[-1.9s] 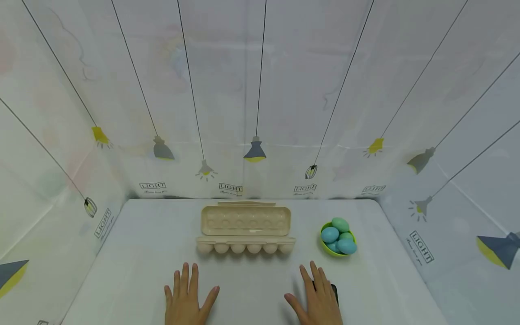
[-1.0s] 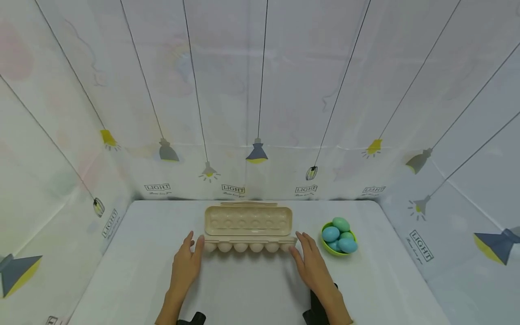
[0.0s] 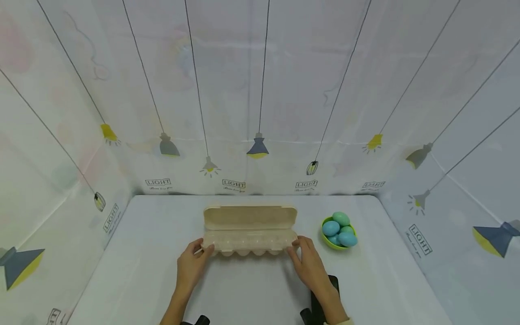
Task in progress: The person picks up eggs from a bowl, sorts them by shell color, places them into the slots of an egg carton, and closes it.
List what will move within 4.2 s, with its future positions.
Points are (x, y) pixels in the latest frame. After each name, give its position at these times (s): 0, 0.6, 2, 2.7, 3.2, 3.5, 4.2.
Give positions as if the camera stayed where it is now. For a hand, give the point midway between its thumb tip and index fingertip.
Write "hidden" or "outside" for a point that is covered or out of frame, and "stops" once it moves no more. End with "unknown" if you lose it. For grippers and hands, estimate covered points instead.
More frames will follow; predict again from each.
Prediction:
right hand: (296, 244) (303, 241) (309, 220) (306, 204) (303, 196) stops

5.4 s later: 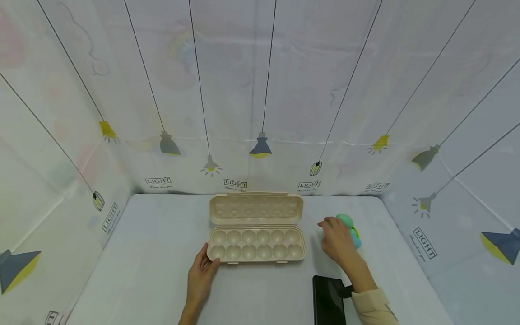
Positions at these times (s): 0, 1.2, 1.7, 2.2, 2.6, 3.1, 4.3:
blue egg: hidden (328, 231) (322, 227) (294, 225) (267, 225) (237, 229) (218, 236)
right hand: (329, 228) (333, 227) (323, 224) (297, 223) (270, 222) (241, 226) (224, 233)

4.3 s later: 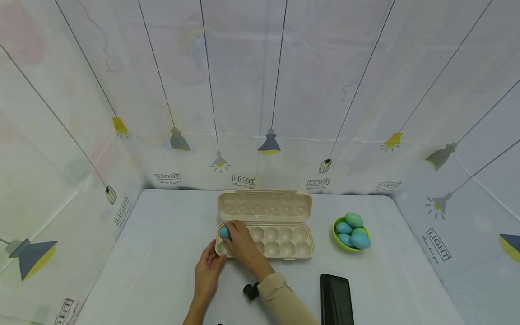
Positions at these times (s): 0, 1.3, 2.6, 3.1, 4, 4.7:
blue egg: (361, 241) (361, 241) (361, 241) (358, 238) (356, 240) (318, 229)
right hand: (232, 229) (252, 223) (336, 231) (354, 239) (358, 241) (321, 226)

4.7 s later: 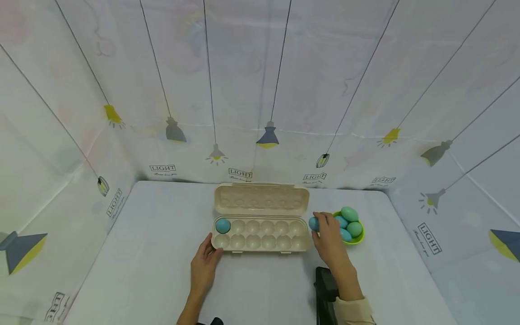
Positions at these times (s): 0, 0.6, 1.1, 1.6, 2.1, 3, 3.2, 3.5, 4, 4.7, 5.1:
blue egg: (315, 224) (269, 219) (242, 223) (238, 226) stops
right hand: (318, 221) (272, 217) (247, 220) (244, 224) (243, 224) (274, 219) (286, 218) (306, 215) (339, 209) (347, 211) (350, 211)

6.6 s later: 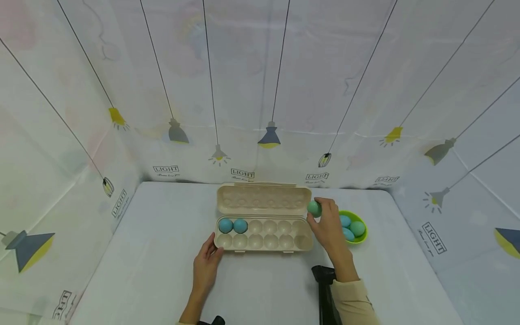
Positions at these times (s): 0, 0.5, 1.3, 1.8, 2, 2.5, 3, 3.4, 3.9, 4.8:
green egg: (314, 209) (277, 216) (231, 231) (224, 240) stops
right hand: (317, 205) (280, 214) (237, 230) (231, 237) (231, 238) (229, 238) (231, 237) (240, 232) (265, 225) (326, 215)

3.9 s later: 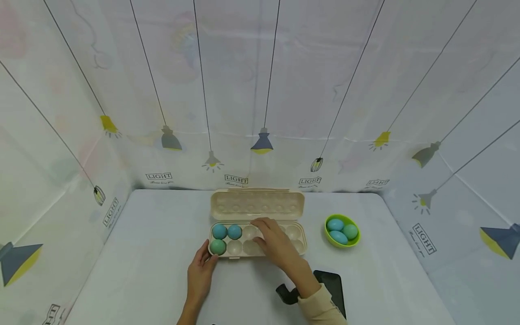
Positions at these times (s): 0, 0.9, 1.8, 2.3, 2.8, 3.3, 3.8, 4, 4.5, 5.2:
green egg: (350, 232) (350, 232) (350, 231) (348, 231) (348, 230) (351, 225) (331, 216) (318, 217) (281, 219) (246, 231)
right hand: (259, 229) (319, 218) (354, 227) (353, 229) (354, 228) (356, 222) (335, 214) (322, 214) (285, 218) (252, 230)

